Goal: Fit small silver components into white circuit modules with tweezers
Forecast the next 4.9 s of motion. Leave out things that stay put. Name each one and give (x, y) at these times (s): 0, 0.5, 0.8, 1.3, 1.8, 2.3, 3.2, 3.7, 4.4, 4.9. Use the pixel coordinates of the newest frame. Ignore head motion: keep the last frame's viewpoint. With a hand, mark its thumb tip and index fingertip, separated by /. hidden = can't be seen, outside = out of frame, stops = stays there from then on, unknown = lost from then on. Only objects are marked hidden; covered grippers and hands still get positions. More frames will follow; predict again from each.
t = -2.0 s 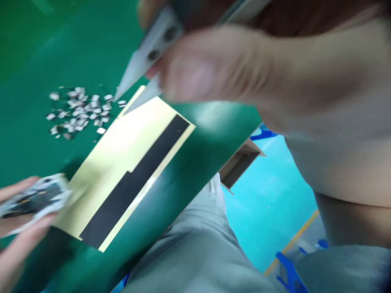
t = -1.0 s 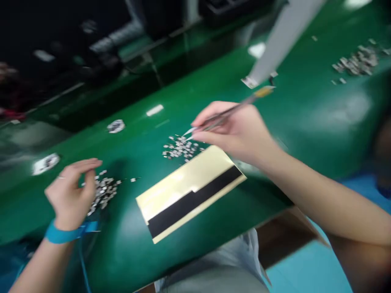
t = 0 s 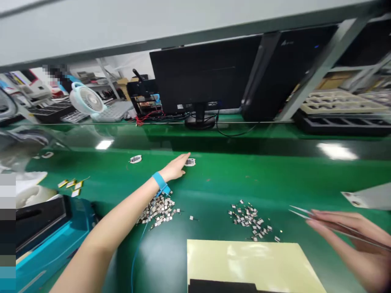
metal tweezers with white tips: (363, 252) (348, 250) (275, 262) outside (242, 278) (240, 275) (266, 234) (267, 229) (269, 254) (238, 282)
white circuit module: (190, 162) (193, 162) (180, 170) stops
left hand: (185, 171)/(192, 155) (190, 178)/(196, 168) (193, 220)/(211, 216) (234, 238)/(246, 248) (232, 230)/(242, 229) (238, 238)/(243, 234) (238, 247)/(243, 232) (240, 247)/(243, 229) (183, 213)/(187, 206) (212, 228)/(214, 225)

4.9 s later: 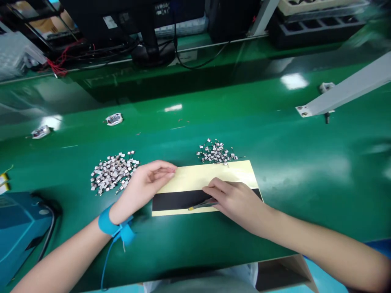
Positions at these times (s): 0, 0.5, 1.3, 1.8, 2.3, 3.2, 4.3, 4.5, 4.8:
metal tweezers with white tips: (205, 203) (206, 201) (218, 170) (215, 170) (221, 169) (209, 196) (225, 179) (229, 164) (224, 165)
small silver component: hidden (201, 174) (204, 179) (204, 182) hidden hidden hidden hidden hidden
small silver component: hidden hidden hidden hidden hidden hidden (202, 164) (204, 169) (208, 174)
left hand: (175, 174)/(178, 170) (203, 178)/(209, 170) (203, 182)/(205, 161) (204, 184)/(207, 168) (207, 189)/(211, 172) (142, 170)/(148, 164) (204, 169)/(208, 163) (205, 172)/(209, 165) (207, 178)/(208, 169)
right hand: (218, 196)/(206, 192) (217, 196)/(210, 196) (206, 181)/(209, 183) (206, 184)/(210, 185) (205, 185)/(213, 184) (214, 194)/(209, 188) (216, 181)/(215, 181) (213, 172)/(214, 174) (211, 177)/(214, 180)

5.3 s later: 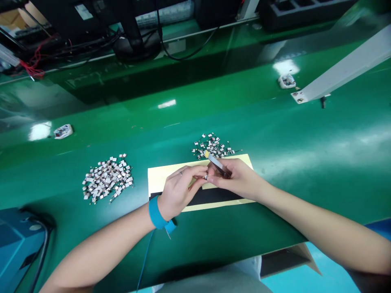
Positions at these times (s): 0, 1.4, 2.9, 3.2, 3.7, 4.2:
metal tweezers with white tips: (217, 164) (217, 159) (218, 167) (226, 155) (227, 166) (233, 164)
right hand: (209, 179)/(212, 181) (206, 174)/(211, 177) (205, 178)/(214, 177) (209, 178)/(215, 176) (209, 180)/(210, 178) (210, 179)/(233, 179)

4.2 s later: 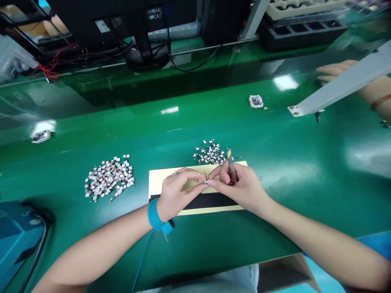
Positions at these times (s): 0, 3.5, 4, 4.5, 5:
metal tweezers with white tips: (232, 168) (210, 194) (219, 170) stops
small silver component: hidden (201, 166) (204, 174) stops
left hand: (208, 185)/(205, 179) (202, 167)/(201, 166) (202, 176)/(207, 169) stops
right hand: (209, 182)/(231, 183) (203, 203)/(204, 193) (206, 181)/(212, 183) (207, 178)/(210, 180) (206, 177)/(210, 180)

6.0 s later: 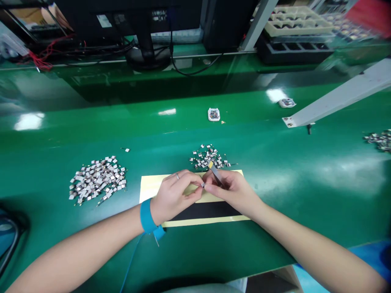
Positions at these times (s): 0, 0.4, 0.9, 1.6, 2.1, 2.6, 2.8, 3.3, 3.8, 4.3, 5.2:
metal tweezers with white tips: (216, 174) (216, 175) (227, 171) (220, 176) (206, 219) (194, 216) (192, 217) (226, 176) (219, 178) (221, 169) (206, 209)
left hand: (202, 186)/(202, 185) (201, 187)/(202, 186) (202, 190)/(201, 190) (128, 151)/(128, 146) (166, 162)/(168, 160) (197, 187)/(206, 182) (198, 183)/(206, 181) (198, 187)/(204, 177) (197, 189)/(202, 179) (200, 191)/(198, 181) (139, 142)/(144, 132)
right hand: (204, 186)/(209, 189) (203, 185)/(207, 188) (207, 186)/(222, 187) (213, 179)/(223, 185) (204, 212)/(205, 212) (201, 203)/(195, 198) (202, 204)/(194, 199) (204, 186)/(207, 187) (202, 187)/(205, 189) (203, 188)/(213, 185) (202, 200)/(201, 206)

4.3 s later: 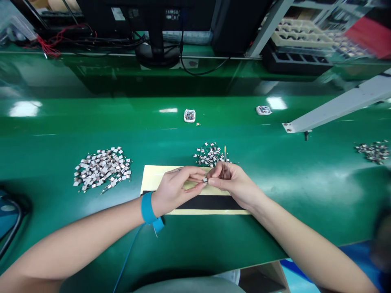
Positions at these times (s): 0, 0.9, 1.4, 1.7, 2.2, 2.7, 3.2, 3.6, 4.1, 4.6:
metal tweezers with white tips: (225, 164) (207, 203) (198, 199) (232, 184) (274, 178) (257, 212) (235, 212) (261, 210) (262, 155) (246, 157)
white circuit module: (189, 116) (189, 116) (181, 112) (180, 112) (204, 180) (204, 186) (206, 203) (213, 215) (202, 189) (200, 179)
left hand: (204, 185)/(203, 174) (147, 134)/(152, 125) (189, 121)/(184, 112) (178, 120)/(179, 106) (199, 189)/(203, 167) (200, 190)/(210, 174) (196, 191)/(196, 190) (199, 195)/(195, 194) (207, 202)/(202, 195) (201, 192)/(196, 188)
right hand: (207, 181)/(216, 179) (204, 194)/(202, 199) (198, 204)/(194, 192) (219, 178)/(222, 190) (239, 183)/(237, 184) (220, 198)/(212, 199) (204, 211)/(196, 208) (213, 216)/(213, 207) (232, 152)/(237, 147) (222, 155)/(224, 150)

